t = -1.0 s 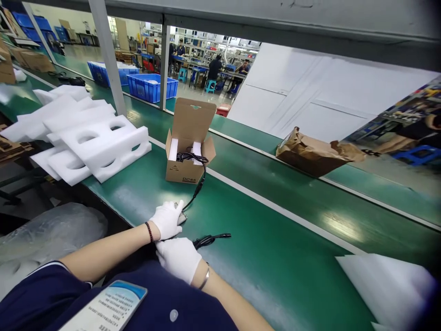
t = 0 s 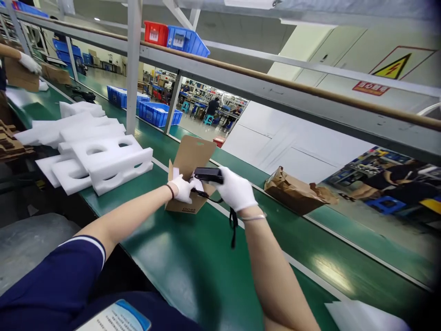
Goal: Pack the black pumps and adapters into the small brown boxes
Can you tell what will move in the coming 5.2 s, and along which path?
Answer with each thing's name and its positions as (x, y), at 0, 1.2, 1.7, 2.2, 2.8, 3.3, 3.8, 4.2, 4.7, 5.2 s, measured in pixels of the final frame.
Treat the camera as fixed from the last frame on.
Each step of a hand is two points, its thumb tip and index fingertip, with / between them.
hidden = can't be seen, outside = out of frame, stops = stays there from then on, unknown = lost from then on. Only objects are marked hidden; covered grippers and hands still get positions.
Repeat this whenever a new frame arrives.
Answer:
small brown cardboard box: (188, 188) (195, 199) (194, 202) (193, 205) (193, 205) (193, 205) (193, 205) (193, 205) (201, 200) (202, 201)
black power adapter with cord: (208, 175) hidden (200, 197) (207, 200) (203, 200) (193, 203) (192, 200) (194, 199) hidden hidden
left hand: (193, 203)/(196, 184) (206, 224)/(205, 203) unknown

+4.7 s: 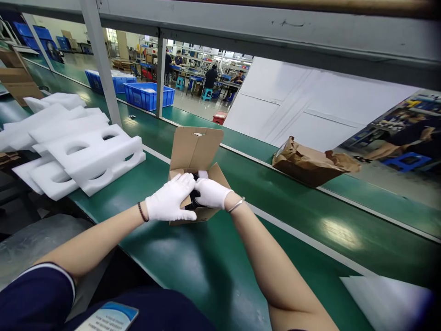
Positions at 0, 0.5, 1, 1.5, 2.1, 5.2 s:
small brown cardboard box: (196, 193) (198, 192) (194, 200) (192, 202) (192, 204) (184, 149)
left hand: (193, 216)/(193, 187) (194, 222)/(204, 195) (185, 206)/(189, 184) (182, 203)/(175, 184) (184, 218)/(182, 208) (256, 196)/(280, 202)
right hand: (198, 198)/(192, 193) (214, 186)/(215, 177) (210, 183)/(211, 185) (206, 209)/(205, 198) (196, 214)/(198, 216) unknown

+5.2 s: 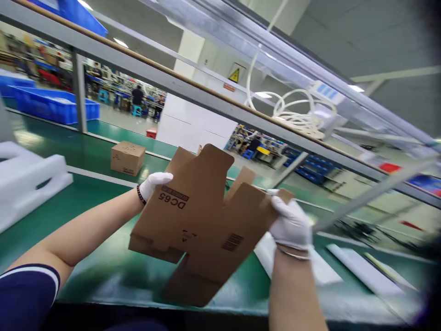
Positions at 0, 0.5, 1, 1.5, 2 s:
small brown cardboard box: (203, 225) (187, 234) (171, 243) (167, 252) (173, 247)

